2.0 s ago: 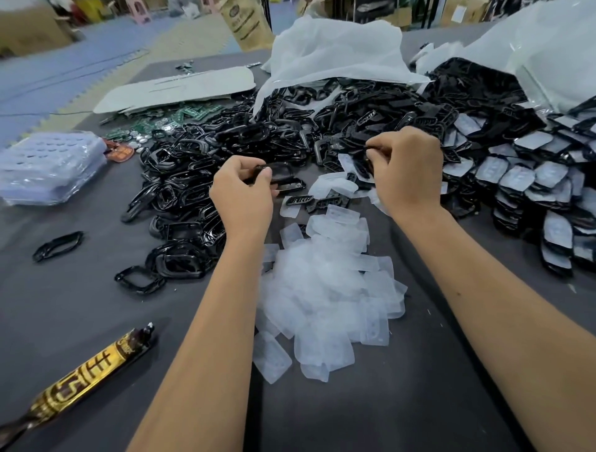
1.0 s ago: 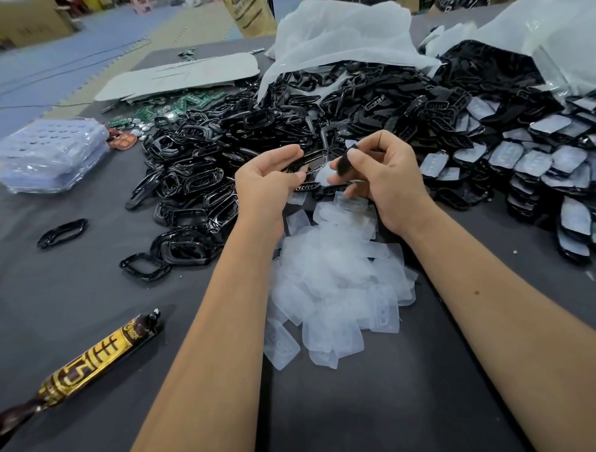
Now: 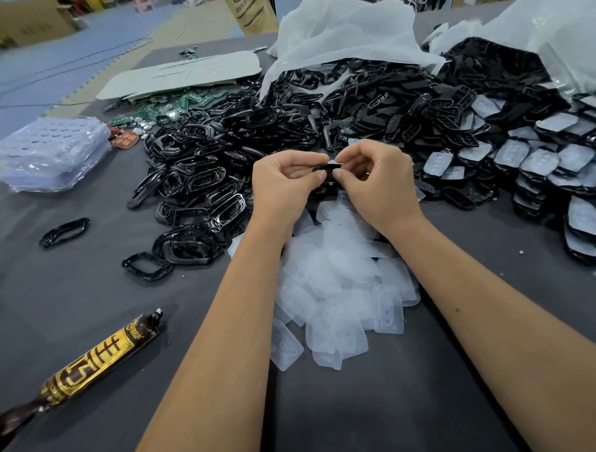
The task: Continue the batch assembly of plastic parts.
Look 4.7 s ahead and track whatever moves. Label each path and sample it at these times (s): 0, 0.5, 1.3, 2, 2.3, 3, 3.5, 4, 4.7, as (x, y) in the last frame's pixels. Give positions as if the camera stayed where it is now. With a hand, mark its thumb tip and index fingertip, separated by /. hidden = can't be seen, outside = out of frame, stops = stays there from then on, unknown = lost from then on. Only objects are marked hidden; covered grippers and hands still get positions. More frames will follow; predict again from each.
black plastic key fob shell: (326, 168) (337, 160) (317, 164) (294, 155) (309, 160) (267, 155) (279, 153) (306, 160) (319, 174)
translucent silicone pad: hidden hidden hidden (340, 166) (330, 169) (332, 169) (329, 174) stops
left hand: (323, 179)/(323, 162) (326, 171)/(323, 159) (318, 176)/(313, 166) (291, 164)/(283, 159) (302, 171)/(300, 158) (264, 165)/(264, 145) (276, 166)/(277, 145) (299, 171)/(304, 152) (307, 170)/(329, 163)
right hand: (338, 172)/(338, 163) (339, 167)/(343, 159) (333, 166)/(341, 157) (342, 155)/(349, 158) (337, 157)/(328, 155) (326, 175)/(331, 151) (329, 162)/(341, 176) (335, 167)/(342, 163) (334, 164)/(336, 165)

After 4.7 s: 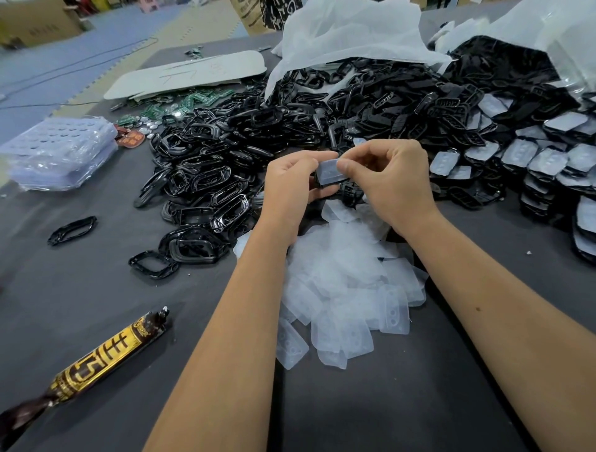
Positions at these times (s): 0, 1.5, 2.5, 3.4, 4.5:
black plastic key fob shell: (324, 173) (336, 169) (338, 171) (340, 172) (321, 170)
left hand: (312, 169)/(335, 162) (330, 172)/(331, 162) (332, 176)/(333, 163) (332, 178)/(338, 161) (308, 167)/(317, 165)
right hand: (340, 164)/(342, 164) (343, 164)/(349, 168) (345, 169)/(348, 164) (352, 163)/(348, 169) (330, 177)/(328, 164)

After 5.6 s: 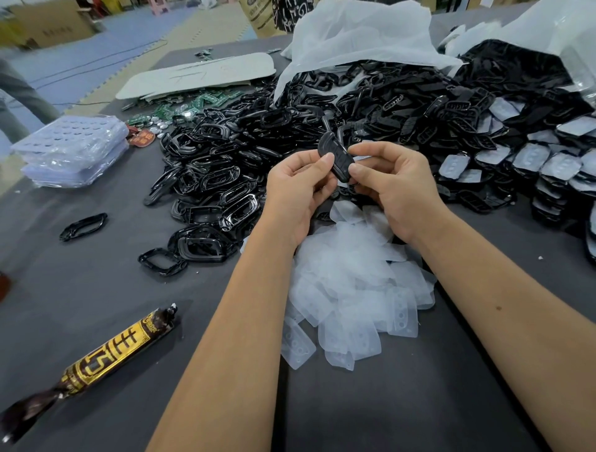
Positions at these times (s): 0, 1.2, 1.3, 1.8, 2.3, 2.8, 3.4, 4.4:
black plastic key fob shell: (334, 157) (353, 167) (350, 166) (496, 139) hidden hidden hidden hidden
black plastic key fob shell: hidden hidden hidden (312, 171) (312, 171) (312, 171) hidden (298, 155)
left hand: (332, 163)/(332, 163) (344, 167)/(347, 166) (343, 172)/(343, 169) (468, 151)/(496, 124) (516, 173)/(541, 138) (373, 167)/(377, 151) (310, 173)/(323, 159) (283, 163)/(290, 168)
right hand: (350, 169)/(351, 153) (365, 168)/(361, 148) (359, 174)/(362, 150) (527, 144)/(502, 127) (583, 144)/(542, 139) (409, 159)/(394, 151) (414, 139)/(409, 126) (334, 175)/(341, 167)

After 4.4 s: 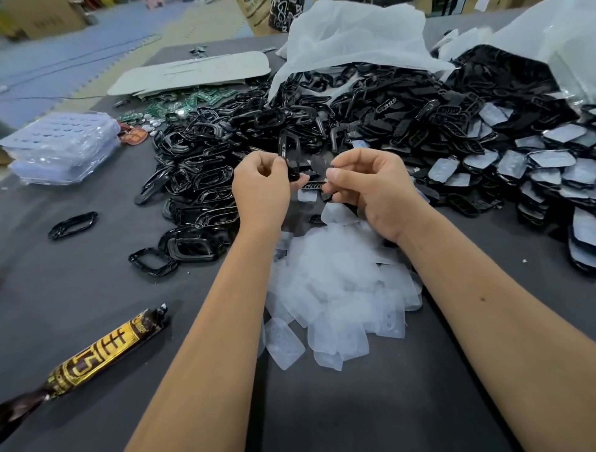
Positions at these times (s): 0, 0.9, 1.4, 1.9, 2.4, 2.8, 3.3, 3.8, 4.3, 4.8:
black plastic key fob shell: (291, 157) (308, 169) (312, 168) (320, 177) (324, 174) (320, 173) (284, 163) (293, 167) (293, 160) (313, 177)
small black button insert: (330, 174) (329, 175) (340, 162) (320, 180) (324, 179) (320, 178) hidden hidden hidden hidden
translucent silicone pad: hidden hidden hidden hidden hidden hidden hidden (268, 241) (325, 173) (338, 168)
left hand: (276, 164)/(283, 169) (296, 178)/(300, 164) (293, 178)/(301, 166) (305, 182)/(322, 172) (312, 184)/(318, 173) (313, 184)/(314, 174) (277, 172)/(274, 163) (288, 177)/(285, 167) (288, 169)/(290, 153) (314, 182)/(323, 166)
right hand: (326, 177)/(334, 169) (327, 181)/(334, 170) (340, 175)/(327, 156) (334, 174)/(343, 173) (332, 175)/(342, 169) (328, 173)/(342, 167) (289, 309)/(276, 292) (277, 241)/(286, 237) (336, 166)/(341, 174) (348, 167)/(349, 158)

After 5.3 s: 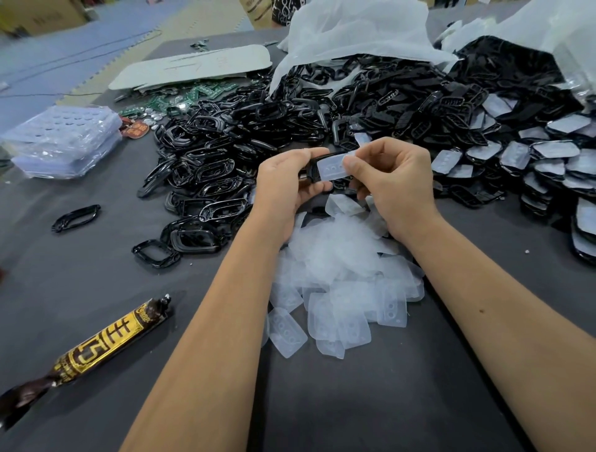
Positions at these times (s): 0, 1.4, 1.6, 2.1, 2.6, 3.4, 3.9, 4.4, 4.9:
black plastic key fob shell: (326, 168) (342, 168) (343, 170) (344, 169) (340, 168) (334, 172) (324, 153) (332, 152) (334, 155)
left hand: (307, 157)/(327, 156) (333, 173)/(340, 157) (333, 174)/(341, 159) (334, 174)/(340, 159) (331, 173)/(338, 158) (326, 178)/(330, 165) (306, 140)/(318, 157) (319, 156)/(327, 160) (321, 156)/(327, 162)
right hand: (345, 159)/(352, 164) (343, 163)/(354, 163) (344, 166)/(353, 167) (355, 164)/(354, 165) (350, 163)/(346, 163) (351, 165)/(343, 156) (339, 163)/(335, 165) (348, 161)/(338, 154) (347, 169)/(343, 150)

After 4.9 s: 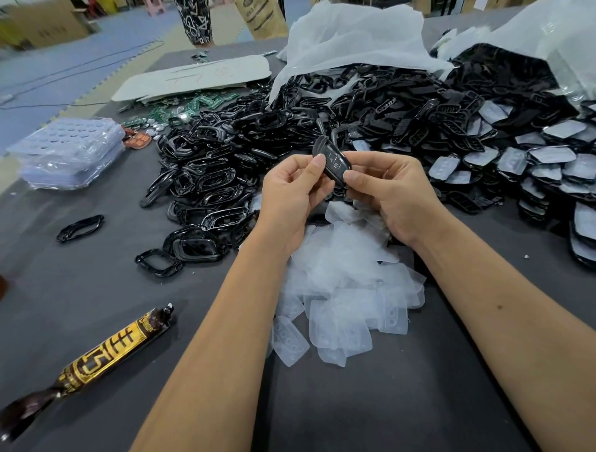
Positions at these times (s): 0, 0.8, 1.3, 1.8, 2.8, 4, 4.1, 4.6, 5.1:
small black button insert: hidden hidden hidden hidden hidden (397, 148) (397, 143) (283, 176) hidden
left hand: (320, 164)/(326, 171) (320, 164)/(328, 172) (329, 165)/(334, 173) (328, 165)/(335, 173) (491, 153)/(502, 116) (344, 171)/(354, 155) (341, 174)/(352, 154) (247, 197)/(272, 190) (206, 228)/(216, 205)
right hand: (346, 177)/(341, 159) (345, 168)/(341, 152) (351, 173)/(346, 152) (352, 174)/(347, 147) (586, 138)/(553, 128) (404, 143)/(406, 140) (406, 134)/(408, 131) (286, 189)/(297, 187) (254, 219)/(265, 206)

